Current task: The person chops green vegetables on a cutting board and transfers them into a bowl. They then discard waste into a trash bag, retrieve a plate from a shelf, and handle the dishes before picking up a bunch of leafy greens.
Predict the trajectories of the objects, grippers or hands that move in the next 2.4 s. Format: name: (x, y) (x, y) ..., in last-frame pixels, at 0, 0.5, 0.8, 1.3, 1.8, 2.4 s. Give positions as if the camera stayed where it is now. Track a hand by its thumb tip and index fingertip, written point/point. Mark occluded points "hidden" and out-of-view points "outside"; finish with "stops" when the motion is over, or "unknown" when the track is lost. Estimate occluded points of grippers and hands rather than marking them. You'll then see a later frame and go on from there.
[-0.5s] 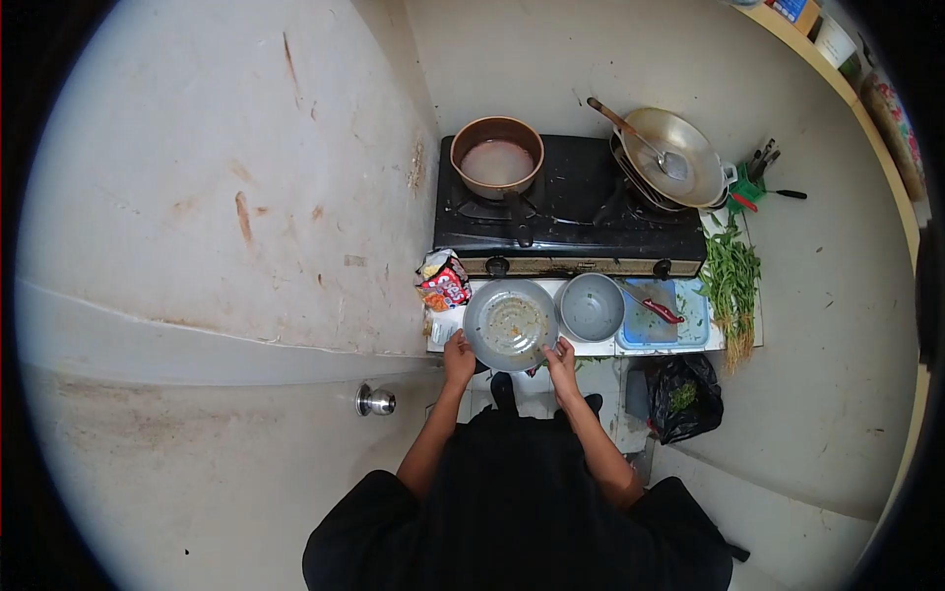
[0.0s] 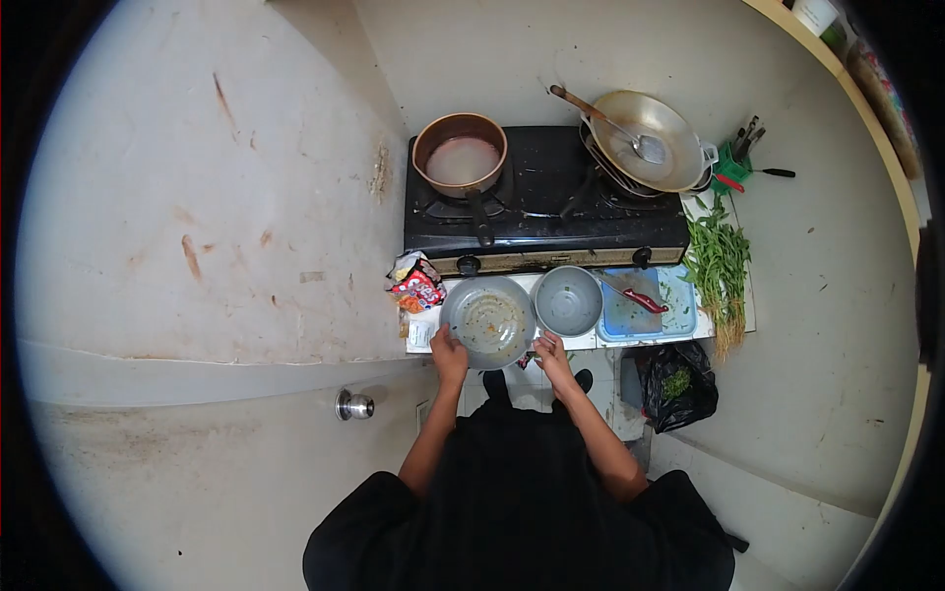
left hand: (451, 336)/(445, 319) (503, 312)/(513, 321) (601, 289)/(602, 296) (737, 214)/(734, 216) (754, 167)/(749, 166) (749, 177)/(745, 177)
right hand: (535, 336)/(546, 327) (551, 341)/(545, 334) (624, 316)/(615, 311) (766, 204)/(766, 199) (756, 153)/(755, 149) (747, 147)/(746, 147)

